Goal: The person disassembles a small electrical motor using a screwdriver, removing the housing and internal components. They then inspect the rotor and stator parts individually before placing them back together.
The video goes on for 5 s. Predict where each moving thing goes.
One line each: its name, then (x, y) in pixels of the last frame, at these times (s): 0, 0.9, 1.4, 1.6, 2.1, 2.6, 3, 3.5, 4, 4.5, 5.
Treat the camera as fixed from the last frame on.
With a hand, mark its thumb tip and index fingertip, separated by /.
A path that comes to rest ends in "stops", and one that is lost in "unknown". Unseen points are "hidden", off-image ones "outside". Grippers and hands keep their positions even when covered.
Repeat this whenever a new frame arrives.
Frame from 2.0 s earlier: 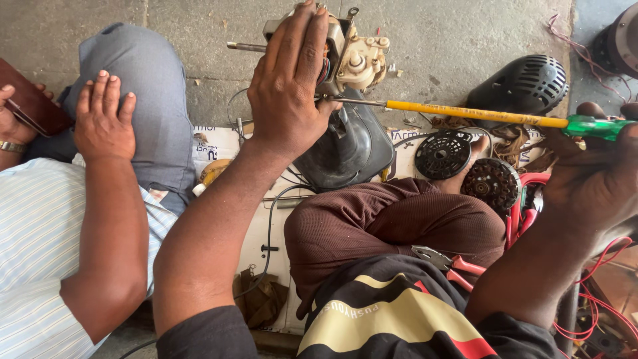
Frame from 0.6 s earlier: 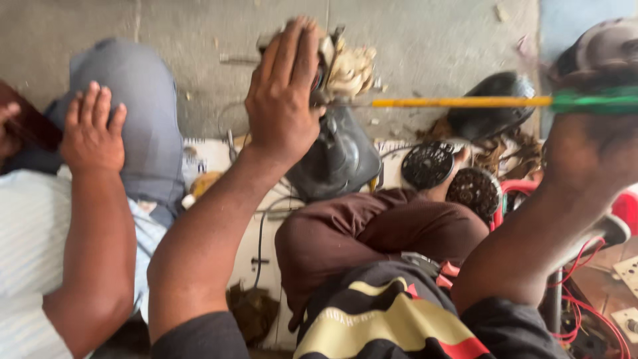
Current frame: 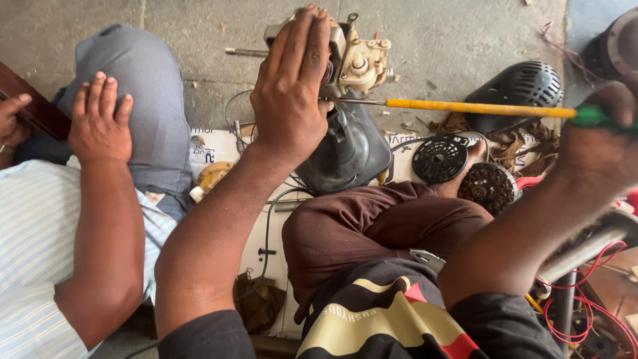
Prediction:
long yellow screwdriver with green handle: (493, 109) (491, 113) (488, 117) (478, 131) (480, 128) (475, 127) (476, 131) (482, 119) (483, 81) (484, 84) (478, 92)
left hand: (333, 95)/(322, 16) (325, 85)/(315, 26) (323, 76)/(326, 19) (316, 73)/(324, 18) (321, 82)/(315, 16) (316, 85)/(309, 17) (318, 86)/(312, 21) (313, 77)/(313, 17) (307, 79)/(309, 13) (302, 75)/(310, 15) (297, 70)/(309, 13)

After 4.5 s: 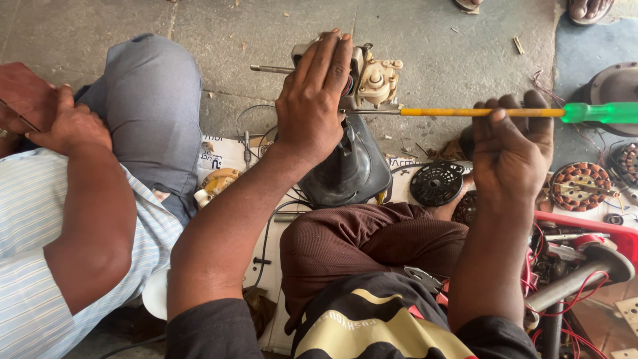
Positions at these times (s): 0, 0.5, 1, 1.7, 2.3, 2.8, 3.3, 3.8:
long yellow screwdriver with green handle: (498, 113) (493, 119) (496, 117) (496, 121) (505, 123) (505, 135) (402, 113) (389, 109)
fan motor with cream gearbox: (342, 75) (342, 74) (343, 69) (358, 64) (354, 69) (358, 64) (356, 61) (352, 65)
left hand: (329, 91)/(345, 38) (325, 86)/(344, 36) (327, 80)/(342, 33) (334, 105)/(352, 33) (337, 102)/(347, 34) (335, 81)/(358, 29) (349, 90)/(354, 24) (351, 98)/(353, 27)
right hand: (499, 113)/(534, 95) (497, 123)/(539, 99) (492, 131)/(525, 105) (500, 116)/(525, 100) (500, 130)/(543, 104) (503, 140)/(548, 113) (369, 113)/(372, 111) (356, 110)/(358, 105)

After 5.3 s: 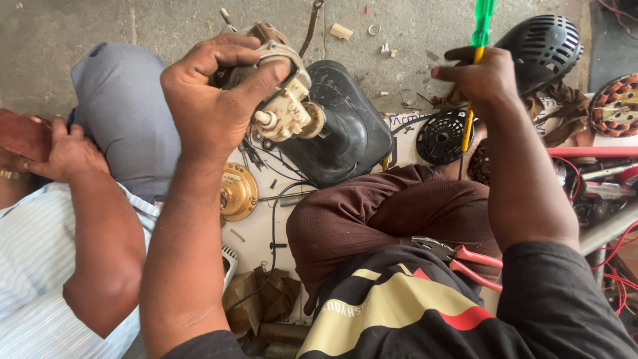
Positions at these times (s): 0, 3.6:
long yellow screwdriver with green handle: (475, 80) (448, 160)
fan motor with cream gearbox: (267, 85) (259, 65)
left hand: (276, 67)/(258, 59) (262, 25)/(223, 28)
right hand: (436, 73)/(449, 57) (586, 200)/outside

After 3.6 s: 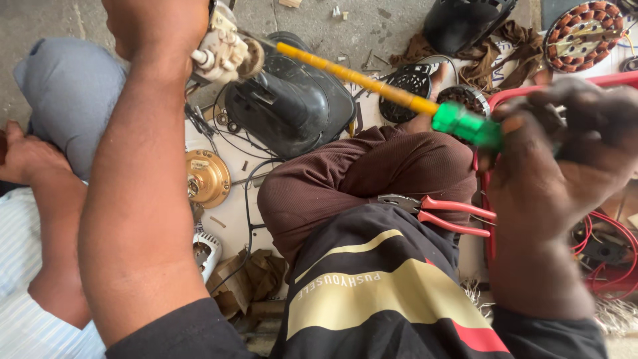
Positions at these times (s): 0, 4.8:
long yellow screwdriver with green handle: (389, 92) (379, 103)
right hand: (520, 108)/(578, 85) (439, 153)/(443, 136)

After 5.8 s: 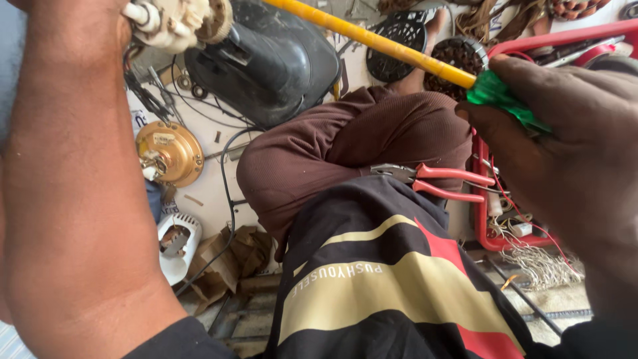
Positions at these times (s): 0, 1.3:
long yellow screwdriver with green handle: (409, 56) (378, 95)
fan motor with cream gearbox: (164, 10) (168, 23)
right hand: (476, 116)/(497, 81) (476, 142)/(468, 112)

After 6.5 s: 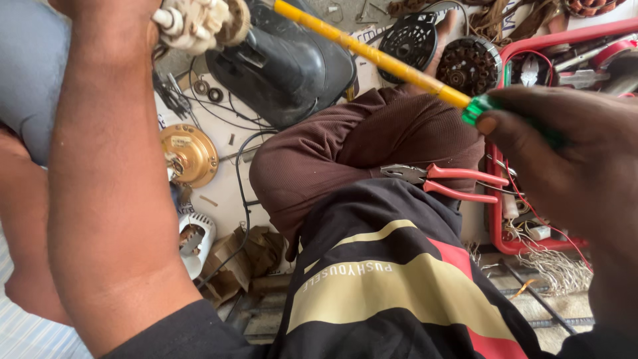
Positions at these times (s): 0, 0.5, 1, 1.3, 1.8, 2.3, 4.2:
long yellow screwdriver with green handle: (404, 71) (389, 103) (377, 89) (382, 66) (380, 78) (375, 92) (367, 75)
fan motor with cream gearbox: hidden hidden (197, 15) (184, 13) (190, 17) (197, 24) (184, 14)
right hand: (493, 126)/(497, 112) (475, 149)/(468, 148) (468, 137)/(463, 139) (475, 124)/(493, 95) (467, 122)/(479, 108) (461, 144)/(461, 123) (357, 106)/(361, 105)

